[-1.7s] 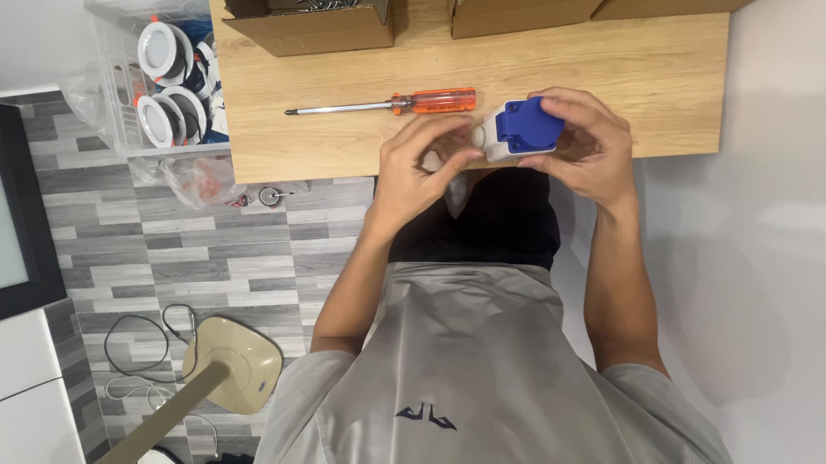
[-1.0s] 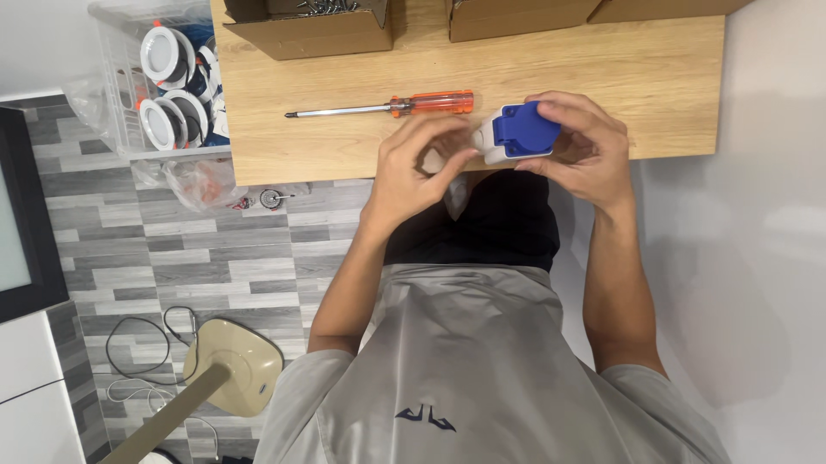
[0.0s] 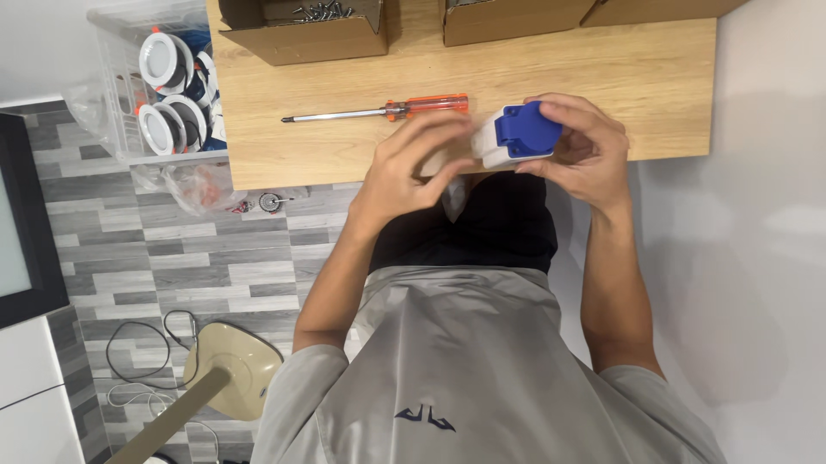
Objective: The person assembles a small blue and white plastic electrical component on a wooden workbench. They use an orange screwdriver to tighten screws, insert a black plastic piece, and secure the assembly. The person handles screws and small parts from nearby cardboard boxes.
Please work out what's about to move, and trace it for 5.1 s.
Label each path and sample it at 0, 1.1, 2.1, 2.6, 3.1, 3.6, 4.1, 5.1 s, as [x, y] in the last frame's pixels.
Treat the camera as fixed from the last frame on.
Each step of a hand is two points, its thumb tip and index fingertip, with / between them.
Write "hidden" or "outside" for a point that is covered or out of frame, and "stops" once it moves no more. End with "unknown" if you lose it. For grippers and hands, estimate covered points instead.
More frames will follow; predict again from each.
blue and white plastic socket: [520, 134] [506, 137] [498, 130] [498, 130] [496, 122] [497, 122] [476, 103] [463, 124]
orange-handled screwdriver: [392, 110] [392, 110] [396, 95] [446, 64] outside outside outside [602, 112]
small metal screw: hidden hidden hidden hidden hidden hidden outside [382, 113]
left hand: [473, 165]/[473, 137] [466, 157]/[468, 149] [404, 117]/[395, 92] [450, 113]/[442, 94] [526, 173]/[516, 110] [518, 154]/[522, 114] [504, 142]/[497, 91] [395, 127]/[387, 107]
right hand: [518, 170]/[542, 109] [505, 170]/[520, 117] [537, 179]/[558, 79] [514, 105]/[523, 80] outside outside outside [723, 141]/[736, 108]

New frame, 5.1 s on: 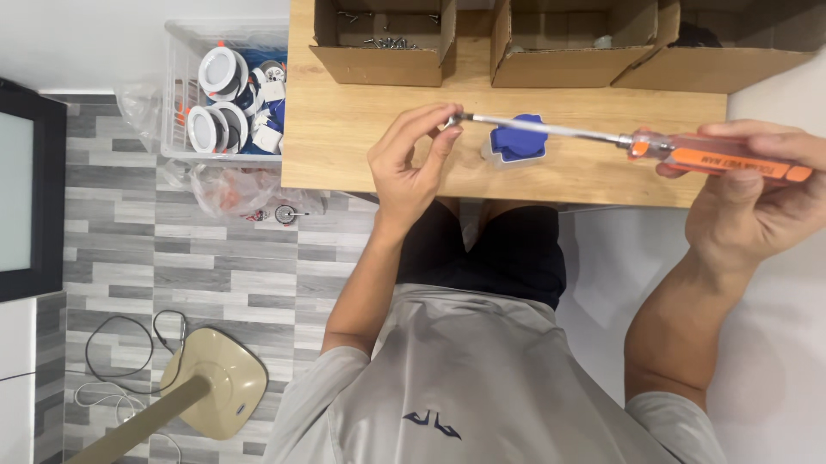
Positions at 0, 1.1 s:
small metal screw: [450, 121] [469, 160]
left hand: [459, 135]/[456, 116] [473, 169]/[474, 161]
right hand: [750, 174]/[760, 151] [742, 154]/[771, 111]

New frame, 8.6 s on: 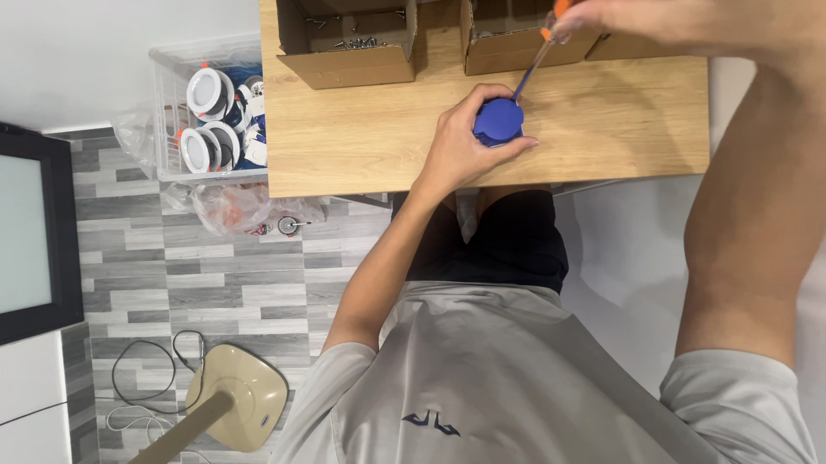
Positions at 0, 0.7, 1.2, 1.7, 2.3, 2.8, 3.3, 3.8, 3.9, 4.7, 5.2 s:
orange-handled screwdriver: [550, 32] hidden hidden [533, 33] [543, 30] [632, 27] outside outside outside [606, 145] [619, 212]
small metal screw: hidden hidden hidden hidden hidden hidden hidden hidden hidden [439, 98] [457, 179]
left hand: [539, 150]/[514, 105] [538, 151]/[514, 104] [537, 151]/[512, 106] [541, 144]/[507, 107] [541, 141]/[507, 109] [536, 138]/[505, 106] [534, 126]/[493, 114] [532, 132]/[496, 117] [533, 132]/[496, 117] [459, 152]/[454, 121] [451, 206]/[463, 183]

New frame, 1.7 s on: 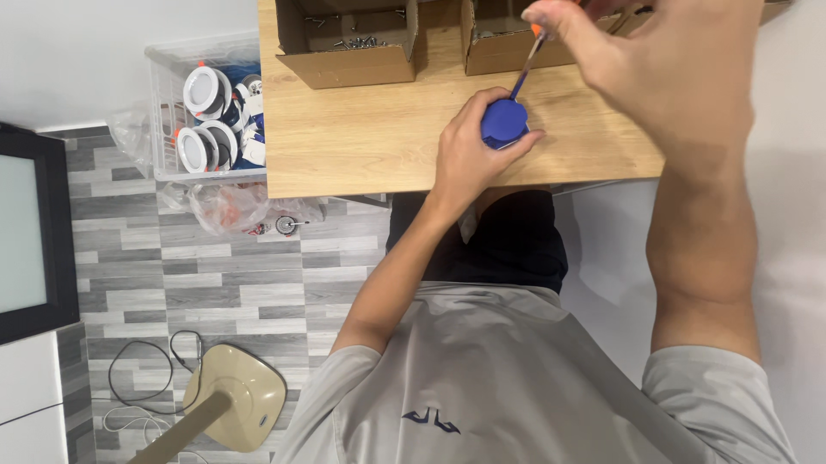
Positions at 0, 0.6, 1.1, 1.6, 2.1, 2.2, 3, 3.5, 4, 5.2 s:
orange-handled screwdriver: [542, 28] [552, 25] [637, 24] outside outside outside [614, 143] [626, 212] [625, 217] [654, 175]
small metal screw: hidden hidden hidden hidden hidden hidden [444, 95] [461, 177] [458, 191] [482, 185]
left hand: [546, 142]/[511, 105] [547, 140]/[511, 106] [541, 136]/[510, 104] [540, 124]/[498, 111] [537, 130]/[500, 114] [538, 130]/[501, 115] [464, 150]/[459, 119] [455, 205]/[468, 181] [454, 201]/[457, 192] [479, 199]/[480, 189]
right hand: [536, 2]/[569, 33] outside [644, 101]/[629, 105] [425, 3]/outside [406, 8]/outside [414, 12]/outside [663, 170]/[717, 158] [680, 237]/[722, 227] [681, 242]/[725, 231] [723, 172]/[704, 148]

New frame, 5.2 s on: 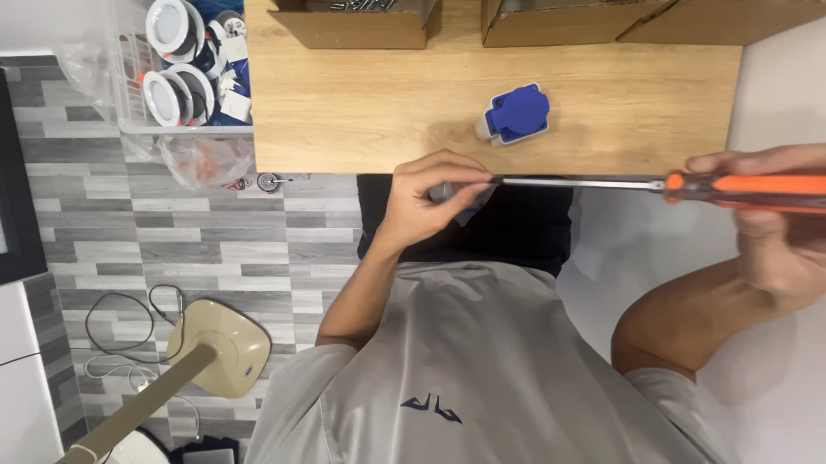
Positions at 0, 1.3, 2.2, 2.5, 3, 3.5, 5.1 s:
orange-handled screwdriver: [678, 187] [656, 99] [632, 68] [638, 48] [633, 47] [644, 40] [625, 76]
small metal screw: [494, 180] [544, 120] [544, 111] [548, 93] [544, 98] [558, 71] [544, 94]
left hand: [488, 193]/[491, 183] [515, 145]/[529, 101] [530, 161]/[524, 111] [533, 170]/[524, 108] stops
right hand: [754, 197]/[735, 164] [625, 119]/[682, 102] [616, 51]/[704, 82] [652, 54]/[649, 46] outside/[700, 12] [669, 53]/[651, 8] [605, 104]/[649, 65]

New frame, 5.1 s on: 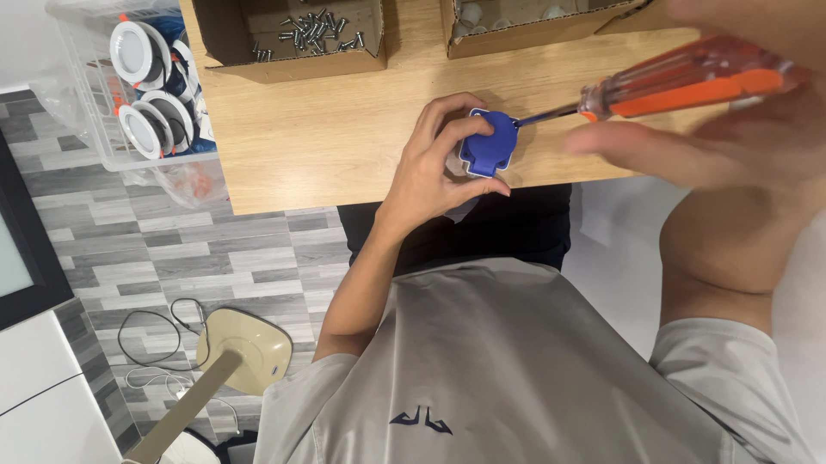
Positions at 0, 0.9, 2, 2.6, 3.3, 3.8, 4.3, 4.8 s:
orange-handled screwdriver: [603, 101] [604, 90] [592, 106] [583, 106] [589, 111] [595, 118] [589, 104] [583, 112]
right hand: [583, 133]/[629, 86] [616, 119]/[661, 16] [594, 152]/[636, 38] [546, 126]/[621, 77] [583, 146]/[579, 95] [652, 103]/[613, 77] [584, 153]/[636, 44] [617, 122]/[589, 94]

